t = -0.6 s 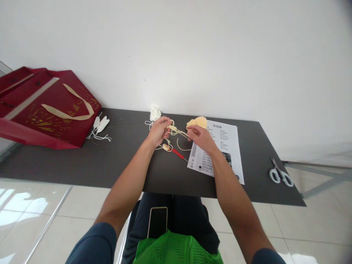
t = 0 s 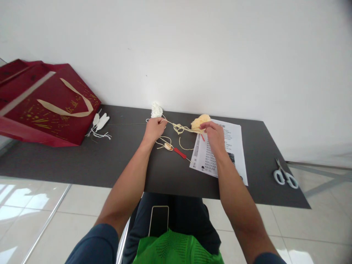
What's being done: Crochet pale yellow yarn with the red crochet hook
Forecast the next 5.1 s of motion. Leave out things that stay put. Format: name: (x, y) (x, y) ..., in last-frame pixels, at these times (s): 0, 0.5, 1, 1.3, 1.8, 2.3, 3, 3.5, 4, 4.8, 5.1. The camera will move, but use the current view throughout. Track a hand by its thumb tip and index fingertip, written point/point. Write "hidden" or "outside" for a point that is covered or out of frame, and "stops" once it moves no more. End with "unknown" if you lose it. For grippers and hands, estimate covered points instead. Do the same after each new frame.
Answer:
pale yellow yarn strand: (179, 128) (178, 132) (168, 124) (174, 130) (184, 125) (178, 131) (175, 124) (176, 132) (188, 129) (182, 122) (184, 122)
left hand: (167, 122)/(168, 125) (168, 111)/(179, 126) (136, 107)/(160, 117) (150, 108)/(173, 122) (151, 107)/(172, 119) (149, 116)/(157, 115) (146, 116)/(151, 121) (156, 122)/(157, 135) (169, 133)/(170, 132) (171, 121)/(171, 122) (157, 120)/(158, 122)
right hand: (207, 129)/(200, 127) (193, 140)/(187, 121) (202, 131)/(199, 126) (196, 134)/(190, 125) (191, 127)/(189, 135) (194, 130)/(192, 128) (207, 129)/(205, 127) (182, 135)/(184, 125) (194, 127)/(192, 126) (207, 124)/(208, 122) (216, 125)/(219, 123)

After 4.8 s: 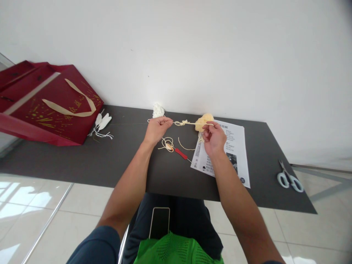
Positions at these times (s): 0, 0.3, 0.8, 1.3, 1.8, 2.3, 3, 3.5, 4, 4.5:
pale yellow yarn strand: (183, 122) (185, 123) (191, 132) (185, 132) (186, 131) (185, 130) (190, 130) (183, 129) (176, 133) (184, 135)
left hand: (172, 122)/(172, 123) (159, 121)/(159, 122) (189, 138)/(192, 123) (184, 136)/(185, 129) (186, 132)/(185, 130) (180, 126)/(180, 125) (172, 116)/(170, 121) (158, 110)/(158, 116) (172, 115)/(175, 119) (174, 129)/(176, 129)
right hand: (208, 125)/(209, 123) (217, 126)/(220, 124) (202, 126)/(201, 126) (199, 135)/(195, 126) (186, 132)/(186, 131) (192, 126)/(191, 131) (214, 117)/(203, 129) (195, 130)/(194, 131) (193, 129)/(192, 132) (198, 125)/(195, 131)

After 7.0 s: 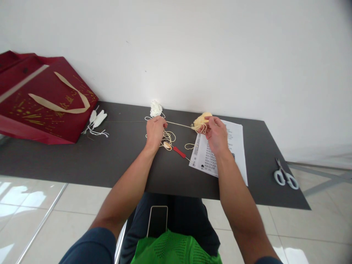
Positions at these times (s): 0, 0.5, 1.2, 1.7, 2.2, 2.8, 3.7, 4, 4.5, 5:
pale yellow yarn strand: (180, 125) (184, 129) (185, 131) (188, 131) (186, 130) (186, 132) (186, 135) stops
left hand: (164, 123)/(167, 127) (160, 125)/(157, 130) (171, 124)/(165, 137) (167, 123)/(162, 134) (165, 124)/(161, 134) (167, 124)/(166, 128) (180, 124)/(179, 129) (186, 138)/(186, 140) (179, 131)/(181, 134) (182, 133)/(183, 137)
right hand: (210, 116)/(205, 119) (205, 122)/(203, 124) (188, 131)/(190, 136) (198, 132)/(197, 120) (190, 144)/(194, 146) (224, 117)/(221, 119) (190, 129)/(190, 113) (195, 126)/(200, 108) (194, 131)/(192, 130) (195, 129)/(192, 130)

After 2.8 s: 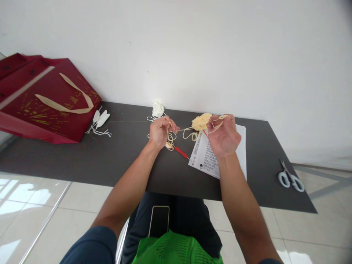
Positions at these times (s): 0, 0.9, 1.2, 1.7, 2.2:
left hand: (169, 124)/(167, 128) (182, 124)/(181, 128) (188, 138)/(188, 140) (181, 131)/(183, 134) (183, 133)/(185, 137)
right hand: (226, 117)/(224, 119) (192, 129)/(192, 113) (197, 126)/(202, 108) (196, 131)/(194, 130) (197, 129)/(194, 130)

